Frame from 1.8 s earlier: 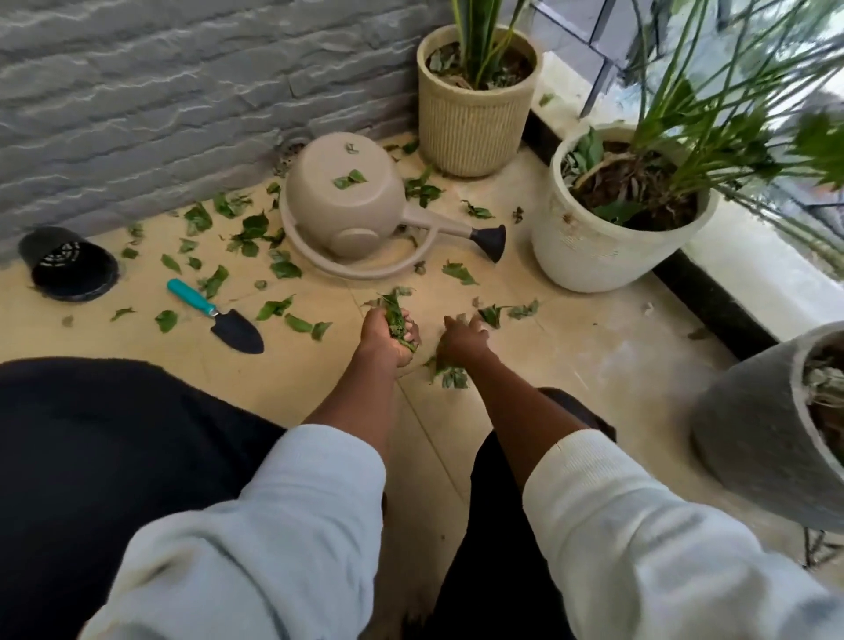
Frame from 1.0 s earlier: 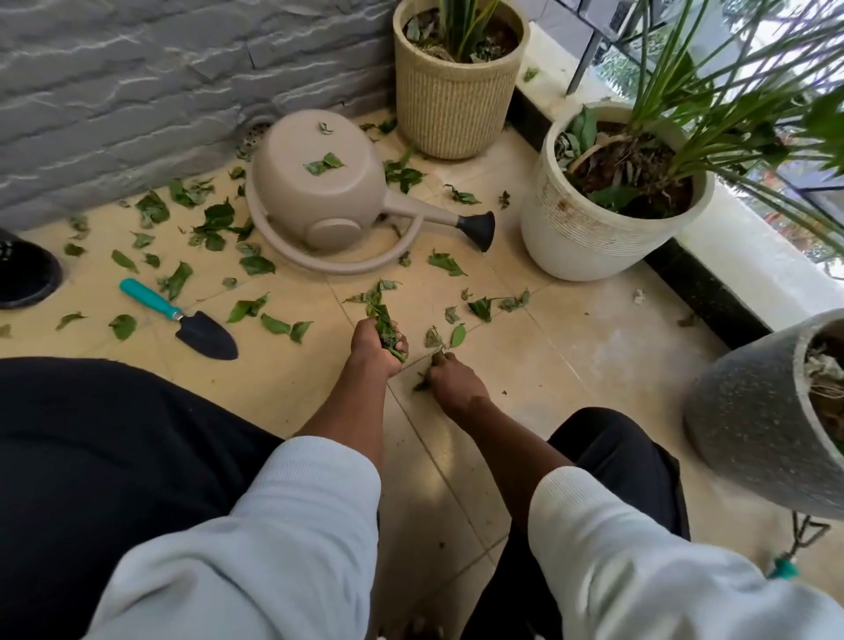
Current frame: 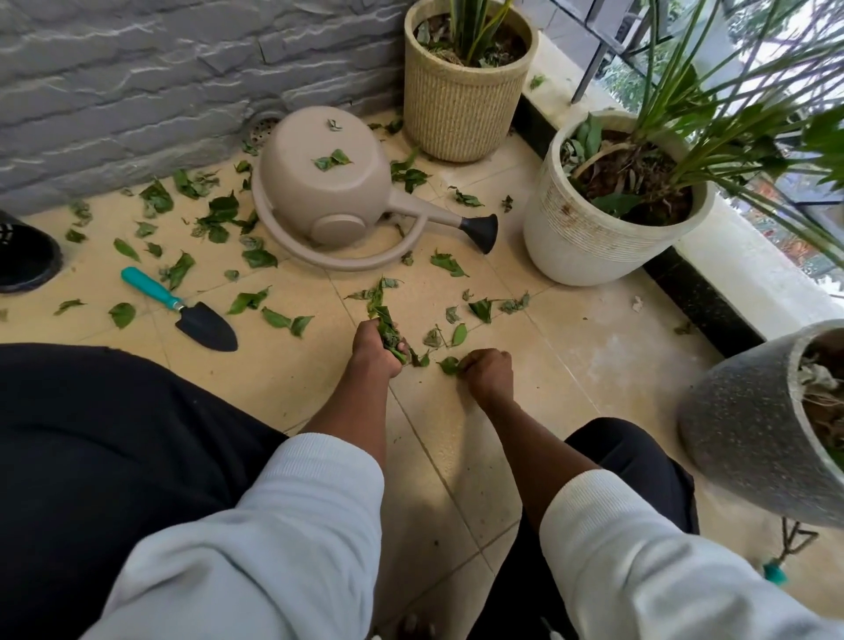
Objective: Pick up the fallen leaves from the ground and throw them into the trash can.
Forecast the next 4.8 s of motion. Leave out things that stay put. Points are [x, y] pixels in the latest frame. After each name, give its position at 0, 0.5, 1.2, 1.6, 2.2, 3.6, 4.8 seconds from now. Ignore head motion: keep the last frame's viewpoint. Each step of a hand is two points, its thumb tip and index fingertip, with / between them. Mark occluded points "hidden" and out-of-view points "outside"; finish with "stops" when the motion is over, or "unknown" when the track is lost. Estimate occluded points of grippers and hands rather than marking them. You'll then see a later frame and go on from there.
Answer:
bunch of green leaves: [389, 334] [411, 339] [410, 339] [397, 341] [394, 339] [376, 337] [370, 334]
left hand: [388, 327]/[394, 326] [411, 332]/[417, 332] [409, 332]/[416, 332] [396, 335]/[402, 335] [393, 333]/[398, 333] [376, 327]/[379, 327] [370, 326]/[374, 325]
right hand: [470, 369]/[458, 366] [506, 376]/[512, 361] [487, 354]/[482, 349] [447, 391]/[445, 371] [437, 397]/[441, 385] [433, 351]/[432, 346] [435, 343]/[424, 338]

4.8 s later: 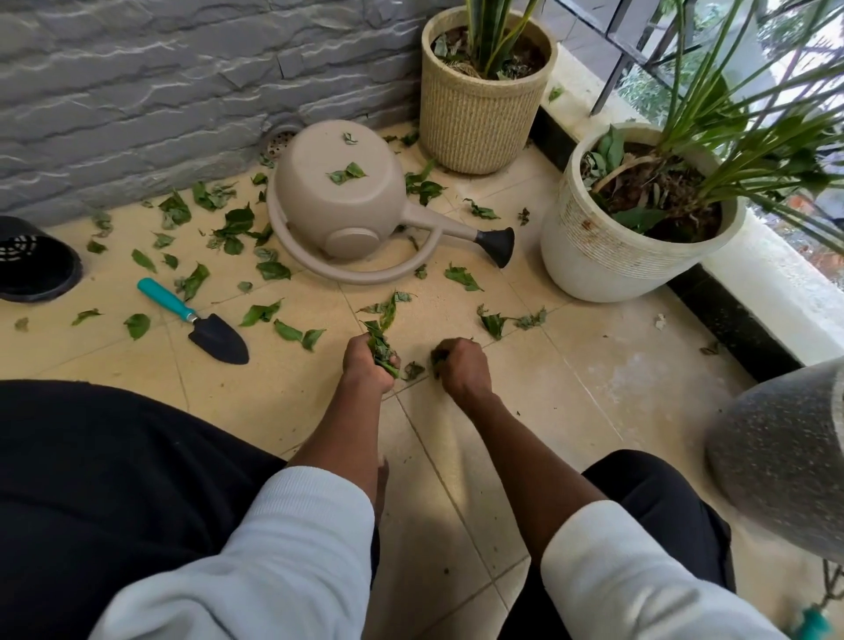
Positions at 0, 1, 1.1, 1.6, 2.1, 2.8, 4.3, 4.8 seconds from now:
bunch of green leaves: [381, 350] [402, 337] [410, 340] [434, 337] [442, 339] [455, 345] [417, 348] [438, 348]
left hand: [382, 341]/[385, 340] [400, 328]/[408, 329] [409, 330]/[415, 331] [435, 328]/[440, 329] [444, 331]/[448, 332] [448, 342]/[462, 336] [414, 337]/[415, 335] [437, 335]/[439, 334]
right hand: [448, 360]/[437, 354] [480, 334]/[479, 337] [470, 343]/[471, 342] [526, 341]/[534, 313] [524, 349]/[519, 340] [472, 345]/[472, 340] [452, 341]/[443, 335] [492, 369]/[496, 368]

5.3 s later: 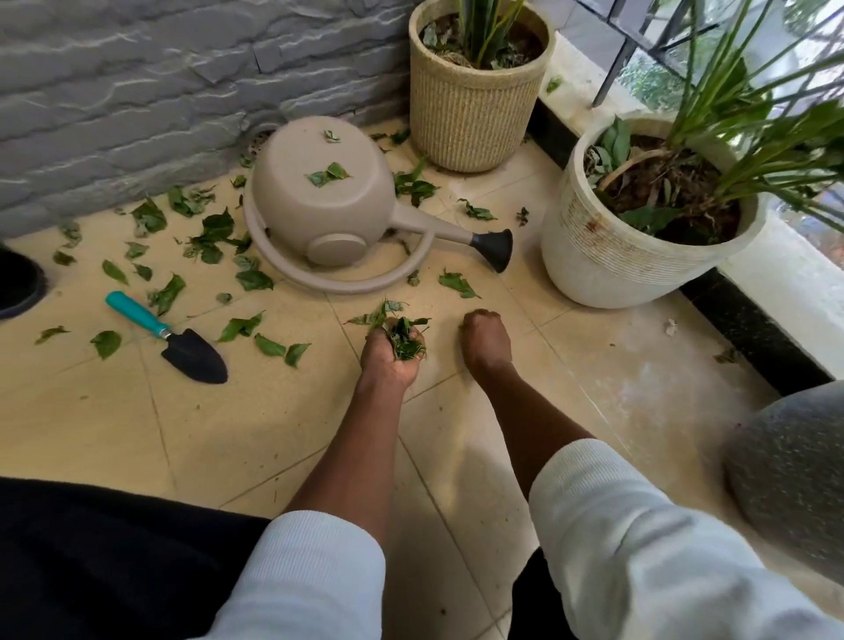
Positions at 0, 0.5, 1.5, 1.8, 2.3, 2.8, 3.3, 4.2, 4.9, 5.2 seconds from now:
bunch of green leaves: [404, 339] [363, 328] [314, 342] [301, 345] [277, 352] [219, 376] [184, 396] [124, 411] [111, 429] [111, 437]
left hand: [396, 325]/[399, 322] [353, 313]/[360, 309] [308, 327]/[308, 325] [292, 330]/[292, 330] [267, 342]/[266, 339] [202, 372]/[205, 358] [163, 394]/[168, 378] [104, 408]/[106, 395] [95, 425]/[95, 414] [96, 432]/[93, 425]
right hand: [466, 323]/[467, 318] [453, 290]/[461, 277] [397, 314]/[388, 303] [384, 323]/[395, 301] [378, 330]/[372, 320] [341, 337]/[331, 327] [290, 361]/[290, 358] [247, 325]/[234, 280] [198, 392]/[191, 383] [206, 431]/[195, 421]

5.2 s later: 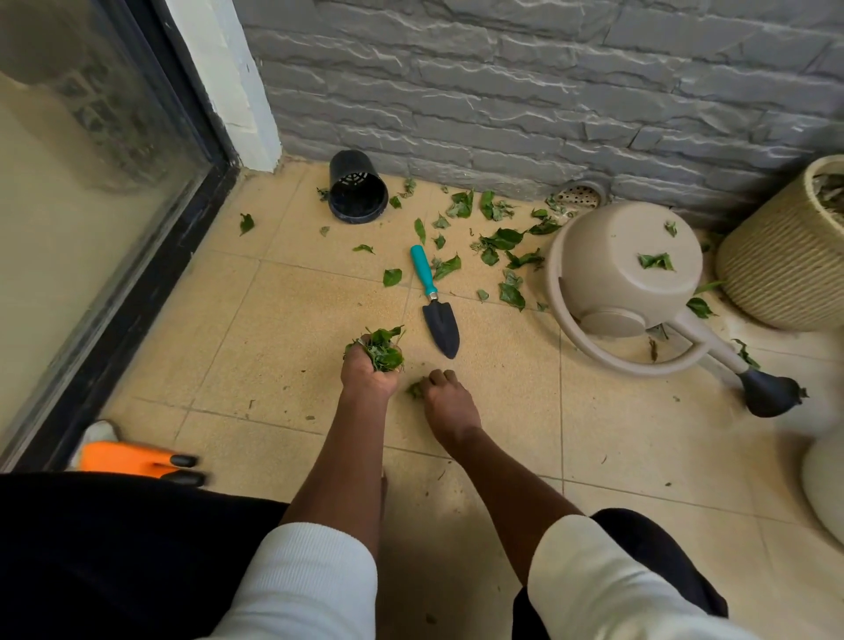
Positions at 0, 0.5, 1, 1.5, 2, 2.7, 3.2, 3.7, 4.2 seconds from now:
bunch of green leaves: [382, 350] [406, 350] [448, 314] [456, 303] [436, 240] [365, 223] [336, 216] [357, 209] [371, 217]
teal-handled garden trowel: [434, 302] [434, 302] [434, 302] [434, 302] [434, 302] [427, 298] [290, 298] stops
left hand: [375, 339]/[381, 335] [411, 342]/[413, 339] [450, 298]/[455, 300] [471, 276]/[467, 281] [446, 234]/[438, 233] [365, 211]/[365, 210] [332, 204]/[332, 203] [358, 197]/[358, 195] [372, 204]/[370, 203]
right hand: [428, 388]/[421, 374] [428, 356]/[415, 350] [455, 319]/[450, 317] [470, 327]/[445, 319] [435, 257]/[474, 249] [429, 302]/[437, 296] [368, 300]/[364, 290] [420, 289]/[422, 286] [426, 283]/[421, 280]

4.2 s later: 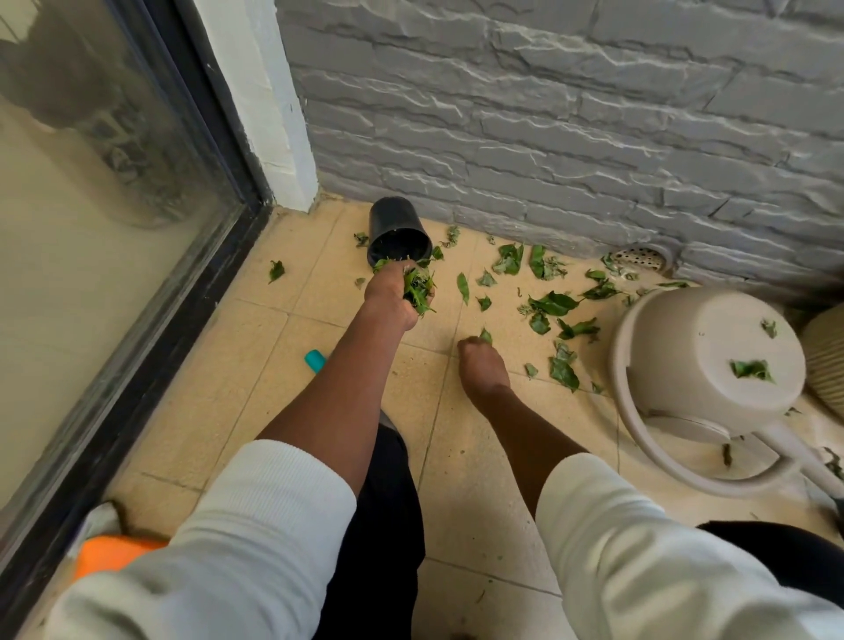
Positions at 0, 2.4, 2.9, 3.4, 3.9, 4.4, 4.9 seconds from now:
bunch of green leaves: [418, 288] [559, 250] [535, 244] [521, 239] [521, 237] [509, 232] [501, 234]
left hand: [420, 274]/[419, 274] [570, 235]/[568, 237] [543, 231]/[542, 228] [528, 224]/[528, 223] [524, 223]/[520, 222] [511, 217]/[510, 217] [503, 221]/[503, 220]
right hand: [470, 354]/[463, 348] [577, 351]/[567, 349] [553, 350]/[546, 346] [543, 323]/[558, 294] [536, 330]/[534, 324] [544, 323]/[556, 285] [506, 354]/[504, 342]

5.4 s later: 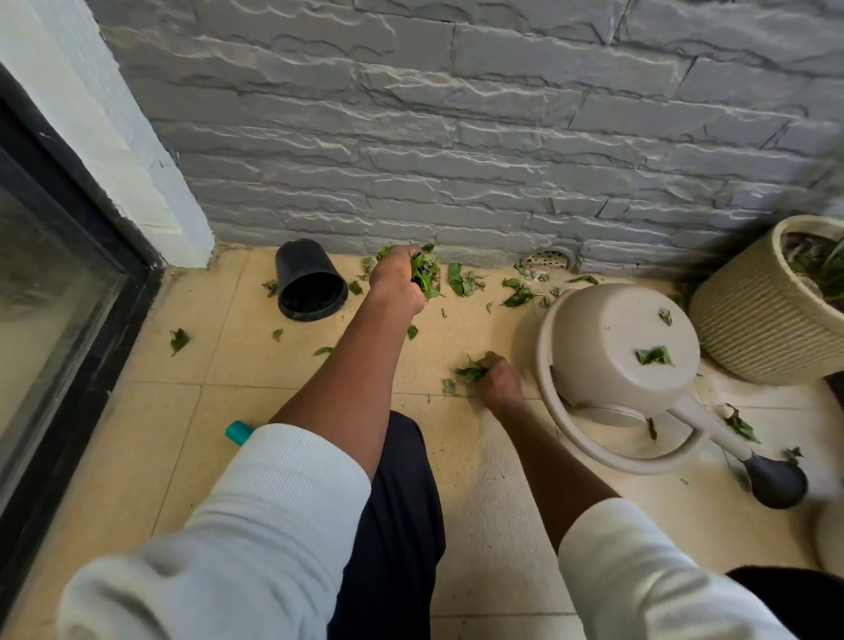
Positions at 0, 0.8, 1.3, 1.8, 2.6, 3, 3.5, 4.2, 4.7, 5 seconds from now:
bunch of green leaves: [425, 271] [395, 283] [436, 277] hidden hidden hidden hidden hidden hidden hidden
left hand: [426, 256]/[424, 257] [390, 265]/[392, 267] [440, 252]/[423, 232] unknown
right hand: [483, 377]/[480, 367] [459, 368]/[463, 356] [443, 298]/[437, 285] unknown

